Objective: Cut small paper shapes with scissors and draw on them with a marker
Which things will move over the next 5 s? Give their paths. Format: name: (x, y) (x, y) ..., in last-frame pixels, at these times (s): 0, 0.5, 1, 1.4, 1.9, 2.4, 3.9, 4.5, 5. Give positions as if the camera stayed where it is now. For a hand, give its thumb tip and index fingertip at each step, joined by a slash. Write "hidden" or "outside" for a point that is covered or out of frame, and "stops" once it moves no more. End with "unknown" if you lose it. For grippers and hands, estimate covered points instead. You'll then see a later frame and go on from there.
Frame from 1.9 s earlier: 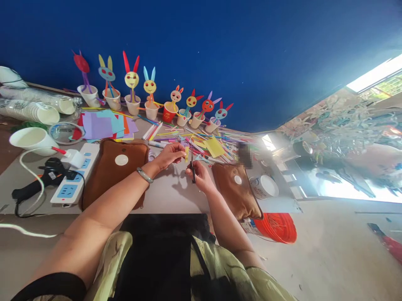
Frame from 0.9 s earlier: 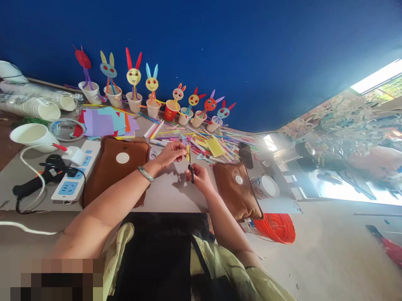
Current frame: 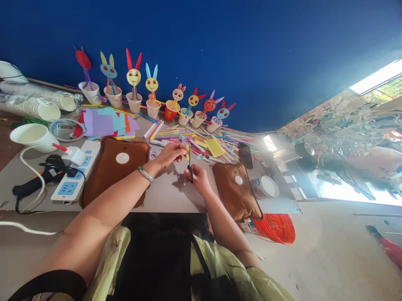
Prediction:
black-handled scissors: (190, 164) (190, 164) (190, 164) (190, 164) (190, 165) (190, 164) (194, 166) (197, 168) (199, 169)
small yellow paper piece: (188, 152) (187, 153) (187, 154) (186, 154) (187, 155) (187, 155) (188, 158) (188, 161) (188, 163)
left hand: (187, 152)/(183, 152) (187, 150)/(183, 151) (187, 150)/(183, 150) (187, 149)/(183, 150) (187, 150)/(183, 150) (187, 150)/(184, 150) (190, 154)/(186, 154) (190, 158)/(187, 158) (190, 161)/(188, 161)
right hand: (183, 169)/(190, 175) (182, 170)/(190, 175) (182, 170)/(190, 175) (182, 169)/(190, 175) (182, 170)/(191, 175) (183, 170)/(192, 174) (188, 173)/(198, 177) (193, 176)/(204, 179) (197, 178)/(208, 180)

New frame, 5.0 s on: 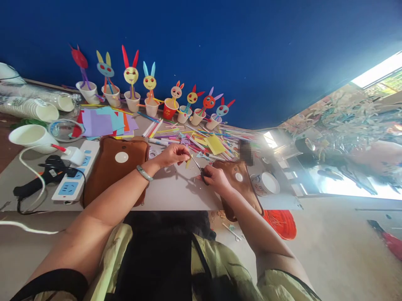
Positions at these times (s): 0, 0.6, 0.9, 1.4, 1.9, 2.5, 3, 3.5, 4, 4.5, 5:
black-handled scissors: (199, 167) (201, 169) (202, 169) (202, 169) (202, 169) (214, 159) (204, 156) (204, 154) (205, 153) (201, 154) (201, 154)
left hand: (190, 159)/(188, 158) (191, 162)/(187, 161) (191, 163)/(188, 162) (190, 163)/(187, 162) (190, 164)/(187, 162) (191, 162)/(188, 162) (190, 155)/(187, 157) (190, 150)/(186, 153) (191, 147)/(185, 151) (190, 153)/(184, 155) (191, 154)/(186, 156)
right hand: (197, 175)/(208, 177) (201, 176)/(211, 177) (201, 177)/(211, 178) (201, 176)/(211, 177) (203, 176)/(210, 177) (202, 167)/(209, 170) (188, 163)/(194, 162) (190, 162)/(194, 163) stops

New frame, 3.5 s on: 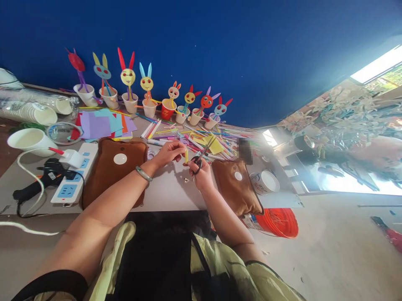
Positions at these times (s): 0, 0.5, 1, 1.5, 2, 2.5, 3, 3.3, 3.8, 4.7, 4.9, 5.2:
left hand: (188, 150)/(184, 153) (188, 147)/(183, 151) (188, 153)/(183, 155) (189, 154)/(184, 156) (190, 156)/(183, 157) (188, 152)/(182, 154) (182, 141)/(180, 147) (189, 151)/(183, 155) (190, 155)/(183, 159) (192, 159)/(181, 161) stops
right hand: (188, 162)/(192, 163) (188, 160)/(192, 161) (189, 157)/(191, 161) (188, 159)/(190, 161) (186, 159)/(193, 161) (184, 161)/(191, 162) (186, 159)/(193, 162) (188, 158)/(195, 161) (186, 157)/(194, 161) (189, 155)/(195, 157) stops

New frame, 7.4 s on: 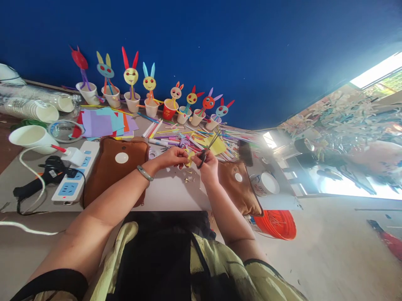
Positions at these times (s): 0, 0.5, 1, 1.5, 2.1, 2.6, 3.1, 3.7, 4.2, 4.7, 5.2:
black-handled scissors: (207, 149) (206, 149) (203, 151) (202, 151) (188, 163) (187, 163) (188, 162) (205, 151) stops
small yellow paper piece: (190, 156) (189, 155) (187, 151) (186, 150) (182, 142) (182, 143) (184, 144) (186, 148) stops
left hand: (191, 162)/(187, 163) (190, 162)/(186, 162) (187, 155)/(184, 157) (187, 152)/(182, 154) (185, 144)/(180, 148) (185, 145)/(180, 148) (186, 146)/(181, 148) (190, 149)/(182, 153) (189, 148)/(187, 152) (193, 155)/(188, 156) (191, 153)/(184, 155)
right hand: (192, 156)/(199, 156) (191, 156)/(198, 156) (188, 157)/(195, 158) (188, 158)/(194, 158) (179, 171)/(188, 172) (179, 170)/(187, 172) (180, 169)/(188, 172) (190, 156)/(196, 157) stops

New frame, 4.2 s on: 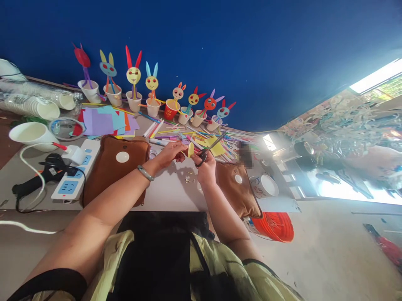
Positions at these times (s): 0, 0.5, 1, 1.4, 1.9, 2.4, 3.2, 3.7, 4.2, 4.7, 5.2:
black-handled scissors: (209, 149) (208, 148) (206, 149) (205, 150) (204, 152) (205, 150) (189, 163) stops
left hand: (190, 148)/(188, 153) (194, 155)/(189, 156) (193, 154)/(185, 156) (192, 154)/(185, 155) (191, 148)/(184, 151) (193, 156)/(186, 155) (186, 147)/(183, 149) stops
right hand: (193, 153)/(199, 156) (192, 153)/(198, 156) (191, 154)/(196, 157) (190, 154)/(196, 157) (189, 158)/(195, 159) (190, 156)/(197, 157) (181, 171)/(188, 172) (181, 171)/(189, 174) stops

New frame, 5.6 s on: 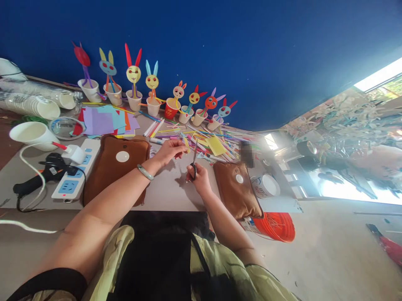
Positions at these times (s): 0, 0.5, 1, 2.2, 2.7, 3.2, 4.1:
black-handled scissors: (194, 160) (210, 151) (209, 151) (206, 152) (203, 163) (200, 169) (202, 177)
small yellow paper piece: (187, 146) (191, 151) (192, 151) (188, 151) (182, 145) (179, 142) (168, 144)
left hand: (190, 148)/(185, 150) (194, 155)/(188, 156) (194, 155)/(188, 156) (189, 156)/(185, 158) (186, 149)/(183, 150) (183, 147)/(178, 141) (173, 149)/(166, 141)
right hand: (187, 164)/(192, 172) (194, 156)/(198, 159) (192, 157)/(197, 159) (191, 156)/(196, 159) (202, 169)/(206, 164) (207, 175)/(210, 171) (207, 181)/(206, 172)

